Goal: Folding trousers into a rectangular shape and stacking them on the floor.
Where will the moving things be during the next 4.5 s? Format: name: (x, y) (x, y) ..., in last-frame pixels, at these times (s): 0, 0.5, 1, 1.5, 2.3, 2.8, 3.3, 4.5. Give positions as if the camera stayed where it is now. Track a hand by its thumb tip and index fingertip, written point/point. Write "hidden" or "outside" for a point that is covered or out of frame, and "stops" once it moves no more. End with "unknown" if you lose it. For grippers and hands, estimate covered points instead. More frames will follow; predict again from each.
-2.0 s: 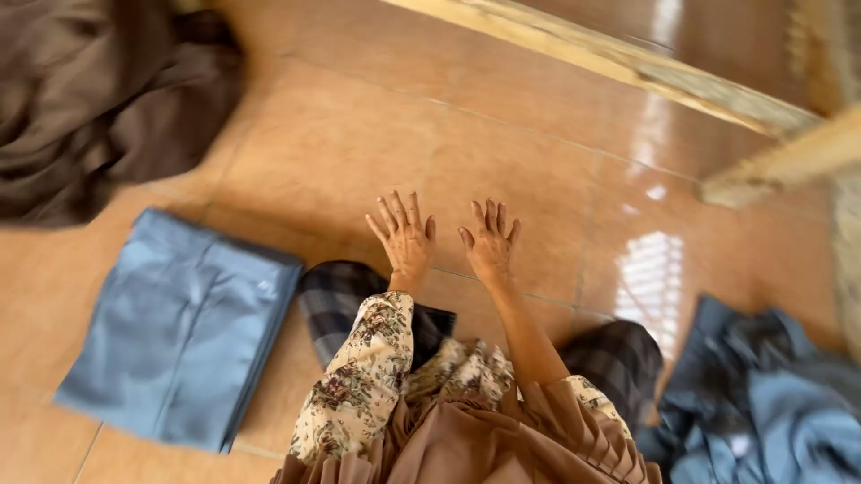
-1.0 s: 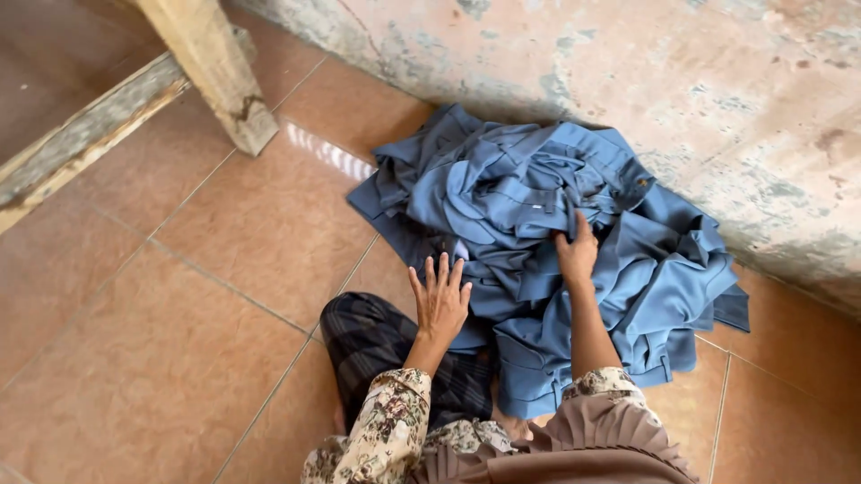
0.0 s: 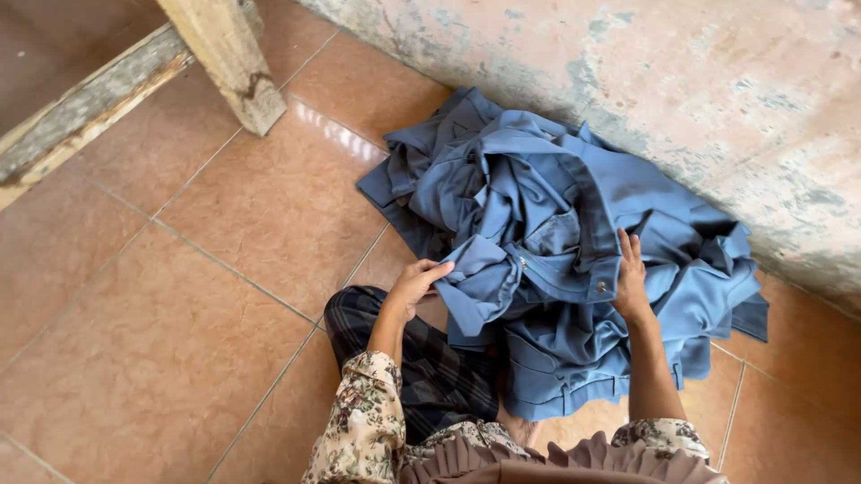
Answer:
blue trousers: (552, 222) (485, 233) (437, 283) (457, 289) (409, 302) (375, 293) (225, 406) outside
left hand: (453, 266)/(447, 271) (352, 264)/(355, 270) (257, 362)/(269, 361) (266, 405)/(265, 416) (248, 389)/(254, 410) (173, 426)/(173, 437) outside outside
right hand: (598, 276)/(600, 243) (496, 242)/(494, 204) (358, 152)/(358, 151) (311, 341)/(318, 312) (303, 426)/(280, 402) (278, 397)/(248, 384) outside (253, 462)/(234, 455)

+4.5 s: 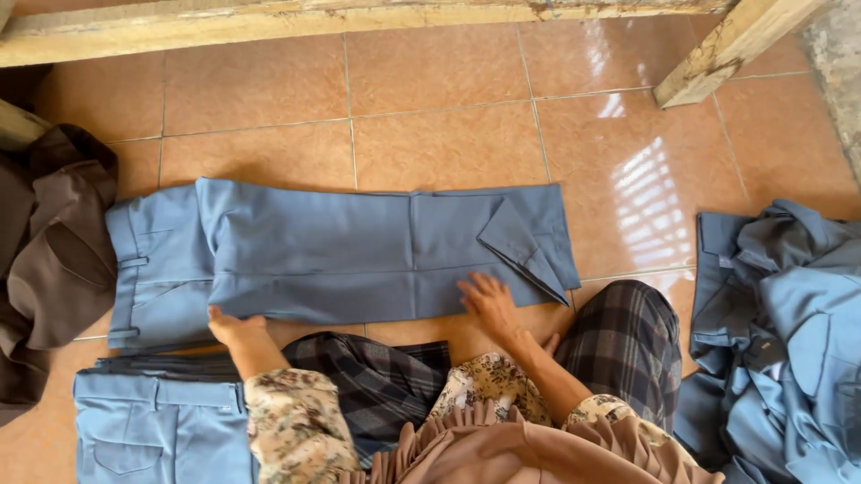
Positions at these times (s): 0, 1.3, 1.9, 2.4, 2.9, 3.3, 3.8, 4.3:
blue trousers: (343, 255) (358, 252) (349, 247) (349, 247) (349, 247) (349, 247) (348, 253) (362, 252)
left hand: (200, 306)/(218, 317) (378, 195)/(374, 194) (478, 242)/(481, 222) (369, 225)/(348, 207) (387, 199)/(376, 177) (475, 243)/(466, 218) (420, 247)/(401, 228) (456, 251)/(444, 241)
right hand: (463, 299)/(458, 283) (560, 214)/(560, 215) (501, 227)/(501, 205) (523, 219)/(534, 199) (539, 192)/(544, 171) (482, 232)/(492, 209) (563, 237)/(594, 219) (599, 198)/(600, 191)

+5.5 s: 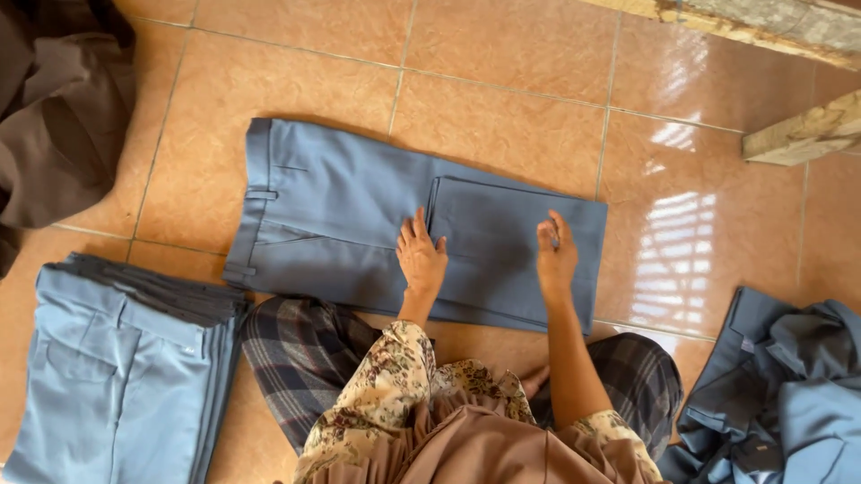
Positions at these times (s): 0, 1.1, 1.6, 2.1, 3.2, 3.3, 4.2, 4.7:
blue trousers: (417, 229) (417, 229) (423, 230) (459, 251) (468, 242) stops
left hand: (443, 243)/(419, 210) (457, 194)/(449, 168) (472, 267)/(456, 239) (491, 282)/(472, 256) (399, 271)/(378, 257) (390, 272)/(357, 241) (427, 249)/(416, 224) (426, 248)/(415, 224)
right hand: (540, 226)/(549, 213) (588, 220)/(613, 202) (591, 274)/(606, 270) (646, 254)/(650, 247) (502, 279)/(515, 253) (505, 275)/(519, 250) (460, 231)/(467, 202) (512, 222)/(535, 195)

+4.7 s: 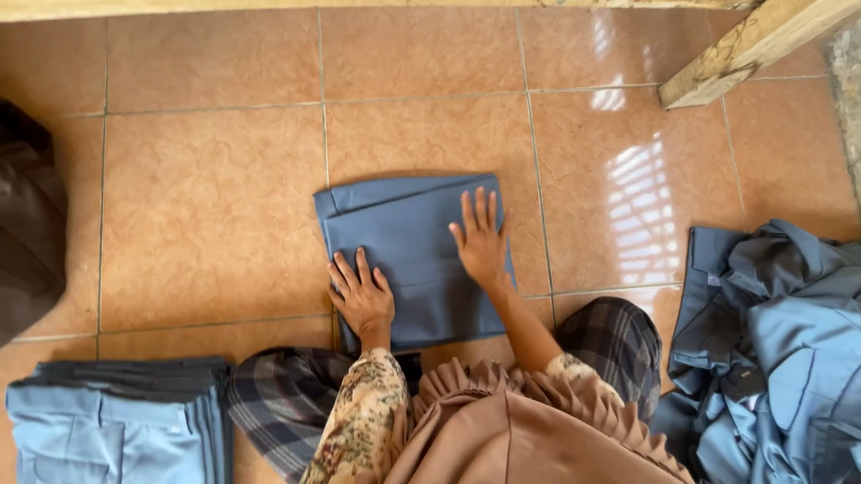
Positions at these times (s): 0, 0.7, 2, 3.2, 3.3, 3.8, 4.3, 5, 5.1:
blue trousers: (417, 259) (419, 257) (422, 243) (294, 334) (195, 392) outside outside outside outside
left hand: (375, 269)/(358, 249) (373, 299)/(323, 287) (423, 330)/(437, 362) (222, 462)/(213, 423) outside outside outside outside outside
right hand: (451, 224)/(465, 194) (457, 287)/(461, 255) (455, 304)/(451, 299) (355, 237)/(346, 209) (248, 289)/(231, 258) (201, 464)/(210, 401) (215, 471)/(214, 413) (184, 483)/(142, 461) (192, 463)/(153, 437)

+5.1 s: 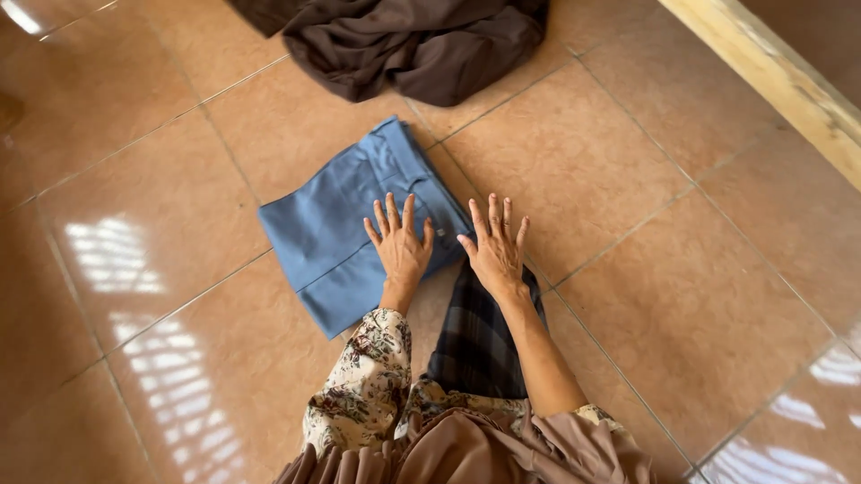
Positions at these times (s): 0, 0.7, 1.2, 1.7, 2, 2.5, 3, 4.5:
left hand: (428, 223)/(411, 197) (648, 291)/(657, 260) outside outside outside outside outside (666, 300)/(662, 273)
right hand: (460, 238)/(473, 202) (657, 322)/(699, 313) outside outside outside outside outside (681, 419)/(678, 410)

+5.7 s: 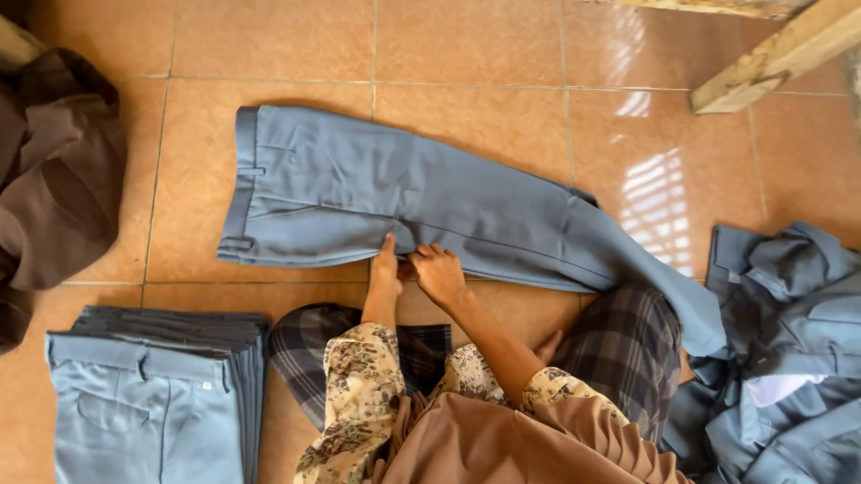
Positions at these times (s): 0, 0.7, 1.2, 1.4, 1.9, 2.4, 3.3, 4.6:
blue trousers: (464, 215) (369, 215) (368, 216) (364, 207) (353, 181) (343, 202) (347, 210) (348, 209)
left hand: (394, 224)/(393, 244) (278, 261)/(289, 278) (394, 231)/(406, 240) (374, 210)/(386, 215) (297, 198)/(304, 204) (347, 257)/(296, 251) (371, 272)/(378, 265) (370, 281)/(370, 258)
right hand: (420, 260)/(415, 262) (462, 256)/(456, 251) (472, 273)/(468, 258) (492, 262)/(492, 247) (534, 217)/(521, 210) (556, 258)/(554, 250) (545, 252)/(550, 258) (540, 246)/(556, 236)

